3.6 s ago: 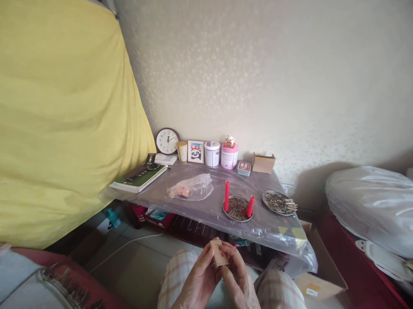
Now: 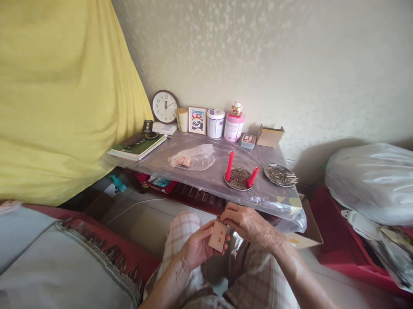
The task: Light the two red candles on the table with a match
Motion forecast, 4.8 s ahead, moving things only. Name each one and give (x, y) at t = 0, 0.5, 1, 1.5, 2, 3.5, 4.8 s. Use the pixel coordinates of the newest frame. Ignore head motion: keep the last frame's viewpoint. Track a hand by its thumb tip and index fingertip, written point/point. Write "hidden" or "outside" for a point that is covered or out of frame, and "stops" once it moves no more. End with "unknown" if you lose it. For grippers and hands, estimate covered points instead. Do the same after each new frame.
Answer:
wooden matchstick: hidden hidden (219, 213) (230, 210) (227, 211) hidden hidden
right hand: (225, 217)/(221, 224) (226, 218)/(226, 225) (222, 216)/(223, 216) (238, 205)/(243, 211) (236, 209)/(238, 210) (221, 244)/(220, 211) (223, 244)/(219, 213)

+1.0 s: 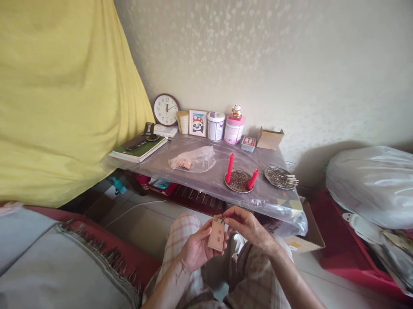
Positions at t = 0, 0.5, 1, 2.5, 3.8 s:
wooden matchstick: (219, 215) (231, 212) (228, 213) hidden hidden
right hand: (223, 219)/(223, 218) (238, 207)/(243, 214) (236, 211)/(238, 212) (222, 247)/(221, 213) (224, 247)/(219, 215)

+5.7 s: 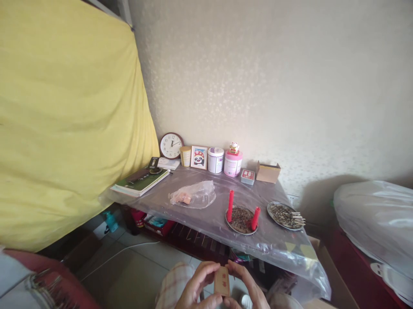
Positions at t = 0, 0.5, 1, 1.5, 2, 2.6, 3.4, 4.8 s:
small tan matchbox: (222, 282) (221, 282) (218, 274) (216, 266) (217, 265) stops
wooden matchstick: hidden hidden hidden (241, 254) (237, 253) (236, 255) (226, 258) (224, 256)
left hand: (218, 296)/(219, 267) (219, 298)/(219, 268) (214, 286)/(216, 265) (212, 274)/(216, 260) (213, 273)/(217, 258) (213, 269)/(216, 259) (216, 267)/(219, 260) (216, 265)/(218, 258)

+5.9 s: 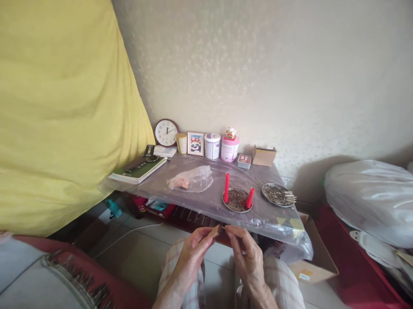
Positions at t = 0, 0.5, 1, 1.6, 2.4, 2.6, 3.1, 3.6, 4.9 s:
small tan matchbox: (214, 232) (215, 228) (216, 227) (218, 226) (214, 229) (212, 231) (210, 233) (206, 234) (202, 238)
wooden matchstick: (223, 227) (233, 225) (234, 217) (226, 227) (238, 214) (239, 214) (242, 210) (241, 203) (236, 179)
left hand: (214, 234)/(216, 231) (213, 229)/(214, 226) (215, 228)/(217, 225) (216, 226)/(218, 224) (210, 230)/(211, 229) (209, 231)/(209, 230) (205, 234)/(207, 232) (200, 236)/(202, 233) (197, 240)/(201, 238)
right hand: (232, 234)/(227, 234) (240, 233)/(234, 232) (241, 220)/(238, 221) (232, 231)/(228, 233) (244, 216)/(242, 219) (244, 215)/(242, 219) (247, 210)/(244, 215) (247, 202)/(247, 206) (240, 180)/(240, 186)

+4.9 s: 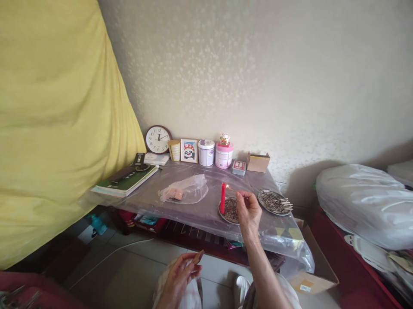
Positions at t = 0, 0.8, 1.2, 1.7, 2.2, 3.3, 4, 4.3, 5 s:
wooden matchstick: (232, 190) (230, 185) (229, 185) (230, 184) (248, 190) (229, 185) (230, 184) (237, 184) (260, 202)
right hand: (237, 191)/(237, 196) (233, 186)/(233, 191) (232, 185)/(232, 190) (233, 185)/(233, 190) (253, 190)/(254, 196) (233, 186)/(232, 190) (234, 186)/(232, 190) (244, 187)/(242, 190) (265, 203)/(264, 207)

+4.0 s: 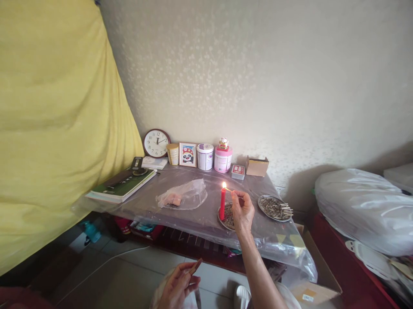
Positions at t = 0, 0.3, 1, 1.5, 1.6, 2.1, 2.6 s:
wooden matchstick: (229, 190) (237, 190) (260, 208) (257, 208) stops
right hand: (233, 192)/(232, 195) (244, 193)/(242, 196) (266, 209)/(264, 214) (262, 209)/(260, 213) stops

